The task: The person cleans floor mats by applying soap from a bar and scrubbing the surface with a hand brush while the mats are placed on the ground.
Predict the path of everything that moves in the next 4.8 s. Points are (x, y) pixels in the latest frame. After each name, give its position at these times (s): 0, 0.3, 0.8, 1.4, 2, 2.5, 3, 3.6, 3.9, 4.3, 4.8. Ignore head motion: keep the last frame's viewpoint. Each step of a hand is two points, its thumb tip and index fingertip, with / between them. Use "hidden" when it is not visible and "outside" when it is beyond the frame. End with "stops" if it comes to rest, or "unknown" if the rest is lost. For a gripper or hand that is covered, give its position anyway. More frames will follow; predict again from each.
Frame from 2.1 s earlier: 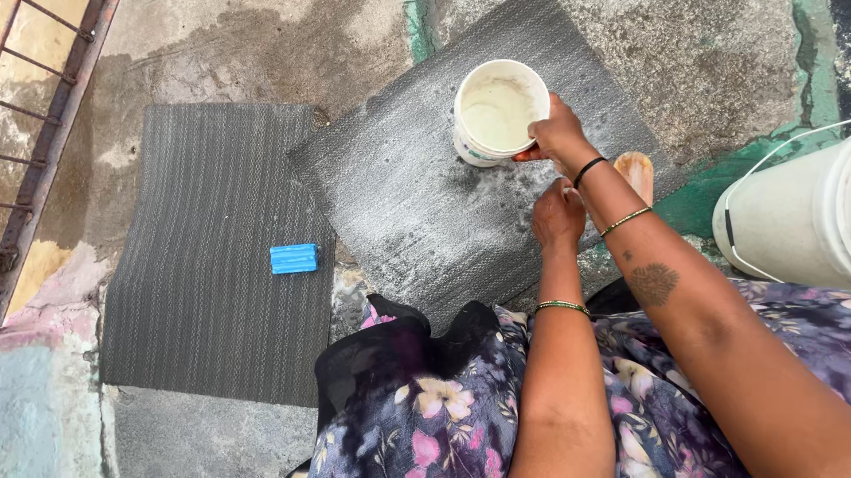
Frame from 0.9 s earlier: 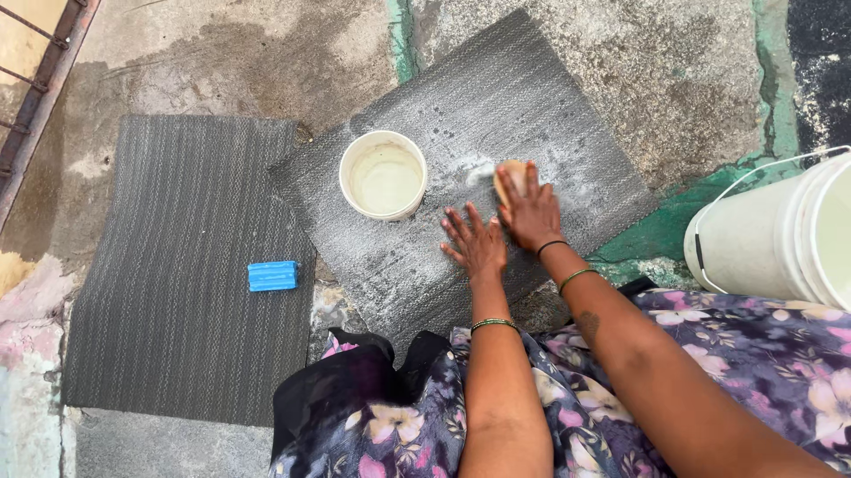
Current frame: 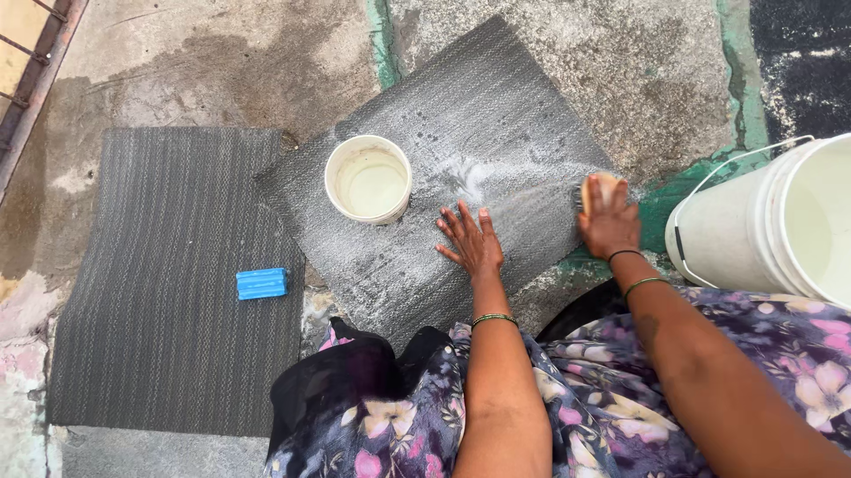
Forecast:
small white plastic tub: (368, 179) (368, 179) (368, 179) (365, 180) (234, 213) (236, 233) stops
oval wooden scrub brush: (602, 198) (522, 208) (585, 168) (478, 202) (478, 202) (466, 199) (600, 163) (484, 139) (608, 150) (449, 217) (556, 209)
left hand: (483, 210)/(459, 201) (483, 209)/(458, 202) (479, 217)/(453, 203) (429, 211)/(405, 201) (439, 216)/(410, 198) (452, 211)/(422, 198) (464, 232)/(440, 196) (459, 226)/(433, 197) (461, 227)/(437, 196) (446, 207)/(424, 199) (479, 212)/(453, 204)
right hand: (581, 213)/(594, 176) (518, 231)/(515, 195) (550, 185)/(565, 147) (394, 170)/(397, 159) (270, 211)/(263, 175) (444, 209)/(432, 171) (562, 171)/(581, 134) (468, 161)/(462, 123) (575, 156)/(605, 124) (467, 241)/(448, 209) (541, 235)/(548, 200)

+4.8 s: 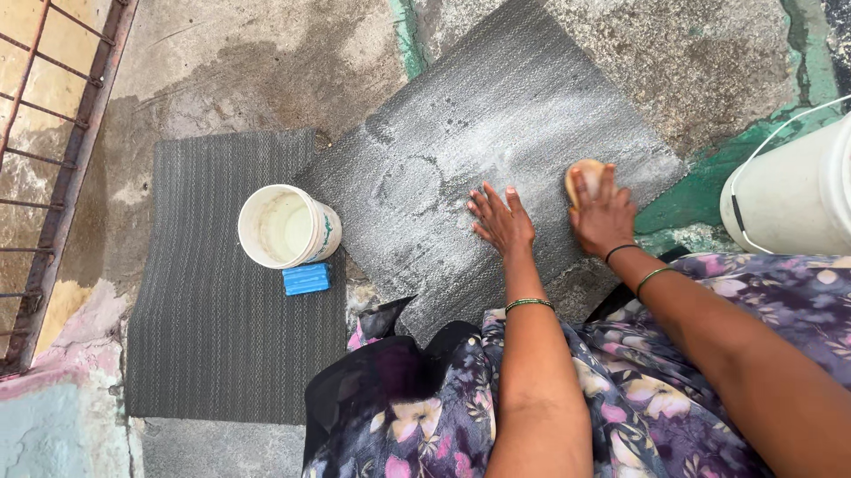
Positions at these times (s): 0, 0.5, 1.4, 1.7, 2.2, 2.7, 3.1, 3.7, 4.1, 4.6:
oval wooden scrub brush: (589, 185) (642, 175) (669, 151) (534, 194) (575, 156) (502, 271) (690, 167) (525, 174) (578, 150) (590, 130)
left hand: (509, 190)/(482, 184) (508, 187)/(484, 181) (512, 184)/(484, 177) (517, 183)/(488, 175) (501, 191)/(473, 179) (542, 187)/(515, 173) (534, 194)/(507, 182) (496, 193)/(469, 181) (521, 210)/(475, 184) (519, 210)/(468, 183)
right hand: (574, 210)/(580, 174) (617, 197)/(627, 157) (634, 167)/(662, 126) (532, 221)/(530, 184) (564, 180)/(559, 140) (530, 272)/(522, 247) (634, 186)/(648, 146) (526, 196)/(513, 167) (555, 168)/(573, 131) (556, 144)/(566, 105)

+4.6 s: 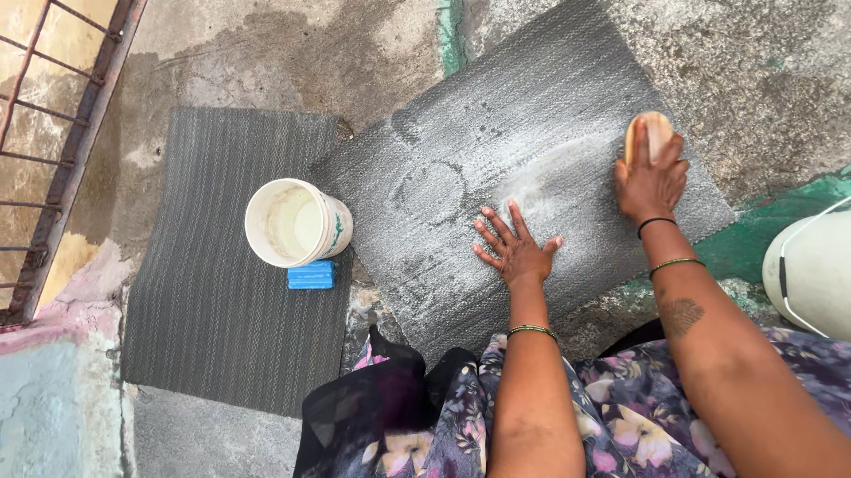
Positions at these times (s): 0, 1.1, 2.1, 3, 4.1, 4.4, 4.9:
oval wooden scrub brush: (649, 142) (428, 207) (698, 168) (512, 92) (503, 134) (509, 118) (575, 39)
left hand: (561, 238)/(506, 202) (564, 232)/(507, 203) (542, 217)/(497, 160) (533, 192)/(490, 154) stops
right hand: (611, 164)/(628, 121) (439, 229)/(415, 199) (654, 179)/(695, 142) (504, 124)/(498, 82) (492, 162)/(484, 117) (493, 141)/(494, 99) (551, 60)/(566, 27)

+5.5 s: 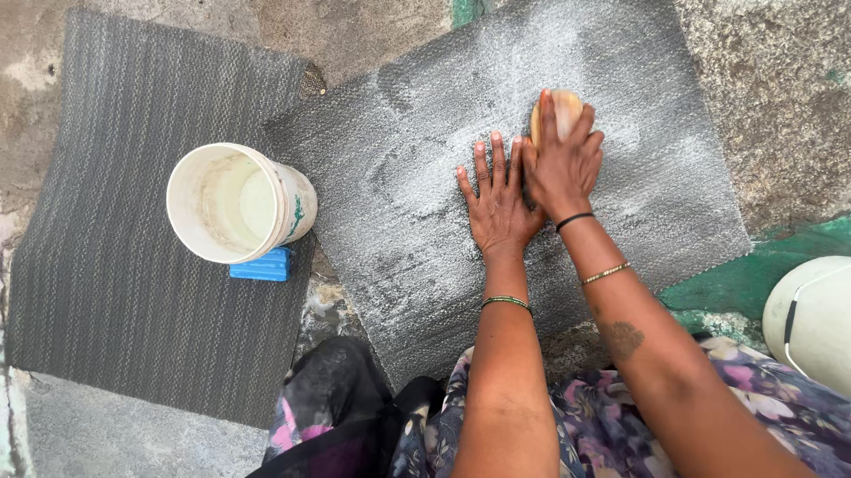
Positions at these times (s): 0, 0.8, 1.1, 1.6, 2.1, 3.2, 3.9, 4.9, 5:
oval wooden scrub brush: (558, 123) (586, 148) (581, 146) (571, 143) (538, 51) (488, 61) (461, 71) (373, 93) (366, 100)
left hand: (548, 190)/(518, 137) (550, 190)/(515, 138) (552, 193)/(518, 142) (547, 193)/(518, 140) (551, 193)/(515, 142) (518, 217)/(469, 166) (518, 213)/(457, 158) (500, 200)/(443, 159) (501, 202)/(446, 159)
right hand: (530, 147)/(545, 94) (557, 166)/(578, 113) unknown

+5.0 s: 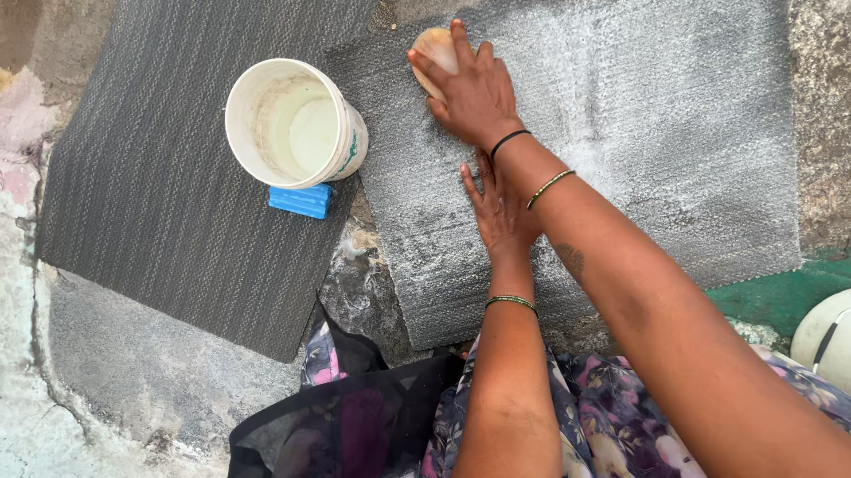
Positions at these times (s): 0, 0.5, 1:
oval wooden scrub brush: (439, 62) (425, 117) (519, 89)
right hand: (440, 96)/(415, 51) (435, 140)/(404, 98) (509, 123)/(499, 74)

